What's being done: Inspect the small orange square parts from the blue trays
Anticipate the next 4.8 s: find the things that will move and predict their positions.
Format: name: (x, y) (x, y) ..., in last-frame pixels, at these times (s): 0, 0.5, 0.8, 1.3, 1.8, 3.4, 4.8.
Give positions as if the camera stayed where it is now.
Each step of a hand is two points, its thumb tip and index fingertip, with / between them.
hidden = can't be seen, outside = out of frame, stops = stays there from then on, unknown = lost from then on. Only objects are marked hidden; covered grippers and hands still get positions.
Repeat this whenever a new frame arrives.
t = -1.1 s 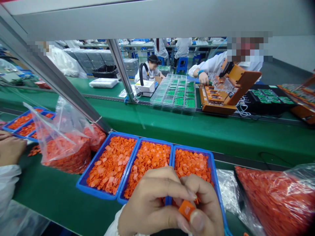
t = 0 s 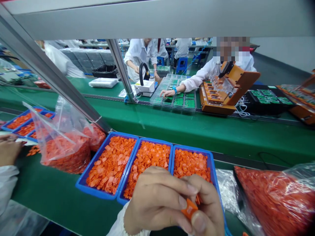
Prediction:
small orange square part: (190, 209) (187, 208) (185, 213) (186, 213) (186, 212) (184, 211) outside
left hand: outside/(187, 208) (191, 223)/(183, 217) (191, 232)/(185, 211) (186, 222)/(187, 225) (188, 220)/(186, 219) (188, 221)/(181, 216) outside
right hand: (197, 220)/(183, 198) (192, 221)/(183, 208) (194, 225)/(180, 202) (195, 227)/(180, 209) (193, 225)/(179, 205) (189, 227)/(179, 207) unknown

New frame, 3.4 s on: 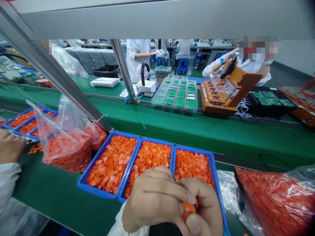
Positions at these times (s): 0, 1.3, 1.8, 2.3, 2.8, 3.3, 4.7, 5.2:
small orange square part: (188, 211) outside hidden hidden hidden hidden hidden hidden
small orange square part: hidden hidden hidden hidden (198, 191) (186, 194) (194, 217) (193, 218)
left hand: (193, 220)/(185, 216) outside (239, 204)/(242, 201) outside/(210, 195) (190, 192)/(202, 185) (187, 198)/(188, 188) outside/(197, 209) outside/(197, 203)

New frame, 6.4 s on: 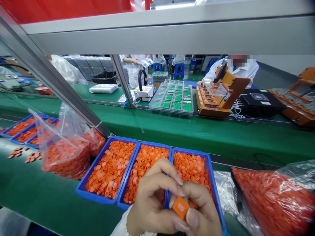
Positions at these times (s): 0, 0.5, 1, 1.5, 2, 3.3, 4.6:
small orange square part: (181, 207) (180, 208) (180, 206) (180, 206) (180, 205) (145, 177) hidden
left hand: outside/(182, 198) outside/(183, 197) outside/(183, 196) outside/(183, 195) outside/(183, 194) (149, 188)/(148, 168) (184, 174)/(188, 173)

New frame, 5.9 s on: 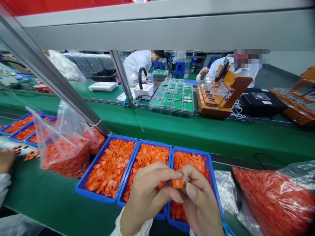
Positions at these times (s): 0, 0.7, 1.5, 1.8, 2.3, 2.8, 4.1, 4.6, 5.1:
small orange square part: (178, 183) (181, 195) (177, 197) (177, 197) (177, 200) (177, 200) hidden hidden hidden
left hand: (188, 204)/(182, 180) (193, 227)/(190, 189) (184, 221)/(184, 190) (184, 228)/(184, 190) (184, 235)/(184, 193) (181, 230)/(183, 192) (175, 184)/(183, 179) (175, 186)/(175, 189) (175, 193)/(165, 202)
right hand: (187, 183)/(181, 186) (182, 189)/(180, 197) (189, 196)/(178, 189) (189, 199)/(178, 189) (190, 202)/(178, 192) (187, 196)/(176, 191) unknown

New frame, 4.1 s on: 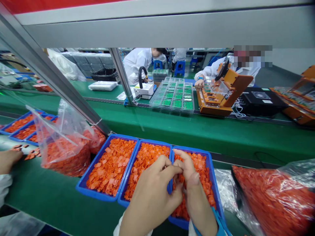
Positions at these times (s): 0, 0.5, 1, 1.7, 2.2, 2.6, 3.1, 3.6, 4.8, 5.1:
small orange square part: hidden (176, 181) (175, 186) (178, 178) (171, 176) (180, 178) (193, 181) (200, 186) hidden hidden
left hand: (176, 182)/(184, 177) (176, 183)/(176, 187) (176, 191)/(166, 199) (173, 180)/(183, 189) (165, 175)/(164, 194) (180, 183)/(184, 188) (130, 194)/(141, 192) (144, 179)/(162, 186) (162, 203)/(180, 202) (164, 208)/(189, 201)

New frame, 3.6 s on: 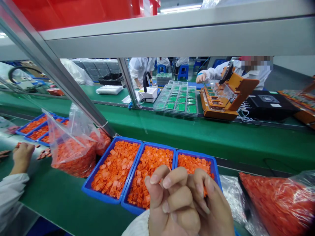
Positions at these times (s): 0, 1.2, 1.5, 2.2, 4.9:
left hand: (148, 182)/(166, 190) (166, 207)/(184, 207) (168, 212)/(193, 207) (165, 200)/(181, 214) (172, 209)/(183, 207)

